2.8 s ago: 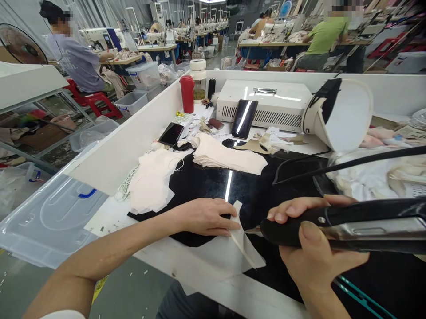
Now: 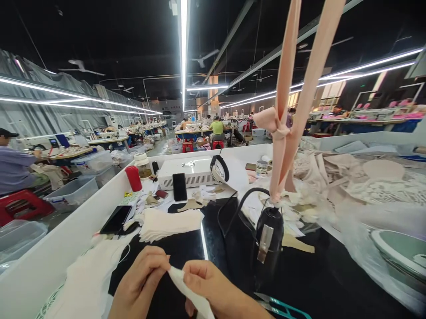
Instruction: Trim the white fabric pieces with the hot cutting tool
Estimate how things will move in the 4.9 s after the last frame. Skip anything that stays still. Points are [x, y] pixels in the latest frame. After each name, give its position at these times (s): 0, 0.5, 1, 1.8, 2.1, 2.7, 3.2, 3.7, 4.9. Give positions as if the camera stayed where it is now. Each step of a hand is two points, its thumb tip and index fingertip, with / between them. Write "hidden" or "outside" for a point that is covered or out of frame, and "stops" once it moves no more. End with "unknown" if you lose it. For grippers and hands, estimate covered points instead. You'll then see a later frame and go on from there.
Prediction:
white fabric piece: [190, 292] [170, 284] [169, 251] [173, 224] [171, 224] [175, 225] [176, 224] [170, 225] [179, 223]
white fabric piece: [90, 279] [90, 279] [90, 279] [90, 279] [90, 279] [90, 279] [90, 279] [90, 279] [67, 316]
left hand: [161, 261]/[165, 271] [163, 259]/[175, 271] [160, 224]/[156, 243] [146, 218]/[143, 218] [146, 221]/[143, 222] [159, 217]/[155, 216] [161, 218]/[156, 217] [162, 216]/[160, 215] [115, 262]/[109, 260]
right hand: [184, 269]/[181, 287] [160, 258]/[172, 268] [171, 245]/[175, 247] [192, 218]/[194, 212] [190, 218]/[193, 213] [191, 219]/[194, 212] [192, 219]/[195, 213] [185, 221]/[181, 217] [179, 256]/[175, 250]

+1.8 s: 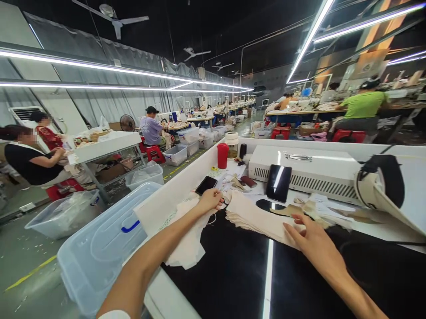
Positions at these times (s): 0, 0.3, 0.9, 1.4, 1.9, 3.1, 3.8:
white fabric piece: [258, 217] [255, 215] [258, 218] [260, 217] [256, 216] [269, 221] [269, 221]
left hand: [228, 194]/[224, 193] [227, 197]/[224, 196] [241, 200]/[236, 197] [242, 202]/[237, 198] [246, 201]/[243, 199] [200, 216]/[196, 211] [213, 215]/[210, 208]
right hand: [286, 224]/[289, 218] [281, 221]/[285, 218] [281, 223]/[286, 217] [282, 224]/[288, 219] [275, 221]/[268, 213] [262, 255]/[255, 244] [251, 275]/[242, 268]

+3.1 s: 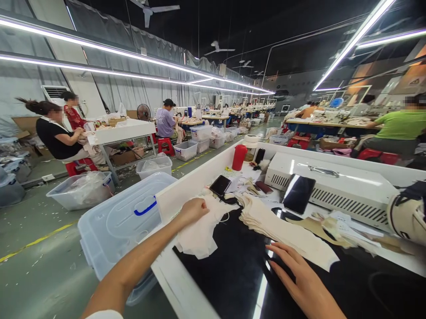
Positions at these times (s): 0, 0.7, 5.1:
white fabric piece: [200, 229] [205, 230] outside
left hand: [210, 211]/[206, 206] [224, 213]/[220, 206] outside
right hand: [272, 260]/[264, 248] [260, 276]/[250, 268] unknown

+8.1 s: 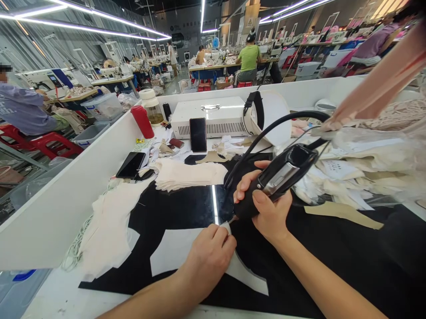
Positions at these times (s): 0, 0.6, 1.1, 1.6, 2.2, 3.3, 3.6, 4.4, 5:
black hot cutting tool: [278, 180] [281, 178] [290, 178] [284, 181] [286, 178] [283, 180] [277, 185] [313, 180] [397, 270]
white fabric piece: [193, 253] [193, 253] [193, 253] [194, 252] [194, 253] [194, 254] [194, 254] [189, 246] [194, 243]
left hand: [218, 238]/[227, 252] [223, 241]/[228, 247] [227, 245]/[232, 243] [228, 245]/[233, 242] [229, 246]/[232, 243] [228, 245]/[232, 241] [227, 247]/[232, 241] [217, 234]/[224, 236] [249, 267]/[244, 269]
right hand: [250, 189]/[256, 167] [249, 190]/[256, 168] [253, 192]/[260, 169] [248, 193]/[256, 172] [249, 190]/[257, 170] [243, 190]/[252, 174] [238, 198]/[247, 177] [259, 196]/[271, 175] [326, 290]/[326, 235]

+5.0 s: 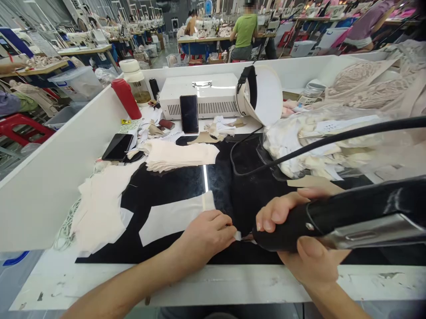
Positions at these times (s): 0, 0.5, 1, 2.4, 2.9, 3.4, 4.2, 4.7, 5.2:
black hot cutting tool: [353, 222] [342, 221] [340, 212] [360, 233] [357, 237] [349, 221] [355, 220] [352, 223] [359, 234]
left hand: [236, 233]/[231, 235] [228, 232]/[228, 241] [230, 234]/[228, 243] [224, 245]/[224, 244] [225, 249]/[228, 245] [226, 254]/[228, 249] [227, 255]/[230, 251] [225, 252]/[230, 249] [229, 254]/[233, 250]
right hand: [300, 236]/[304, 195] [299, 232]/[306, 193] [287, 221]/[296, 190] [296, 241]/[307, 204] [298, 246]/[310, 207] [289, 231]/[300, 197] [287, 224]/[298, 196] [283, 224]/[299, 200] [282, 239]/[295, 207]

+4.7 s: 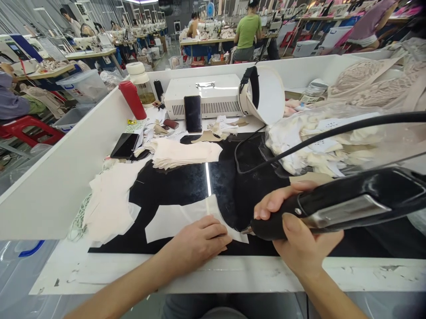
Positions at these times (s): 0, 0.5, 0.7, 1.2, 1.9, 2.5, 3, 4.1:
black hot cutting tool: [339, 206] [345, 214] [344, 214] [346, 214] [344, 220] [331, 185] [297, 163] [273, 166]
white fabric piece: [190, 219] [191, 219] [191, 219] [190, 219] [188, 218] [209, 214] [210, 229] [204, 232]
left hand: [227, 245]/[231, 242] [231, 246]/[234, 242] [232, 245]/[233, 242] [230, 246]/[233, 241] [226, 243]/[229, 240] [206, 222]/[212, 223] [216, 214]/[221, 205] [216, 223]/[223, 204]
right hand: [279, 210]/[295, 189] [277, 223]/[290, 195] [280, 223]/[293, 194] [281, 223]/[293, 195] [288, 224]/[299, 196] [283, 189]/[296, 172] [259, 170]/[271, 159] [243, 171]/[254, 167]

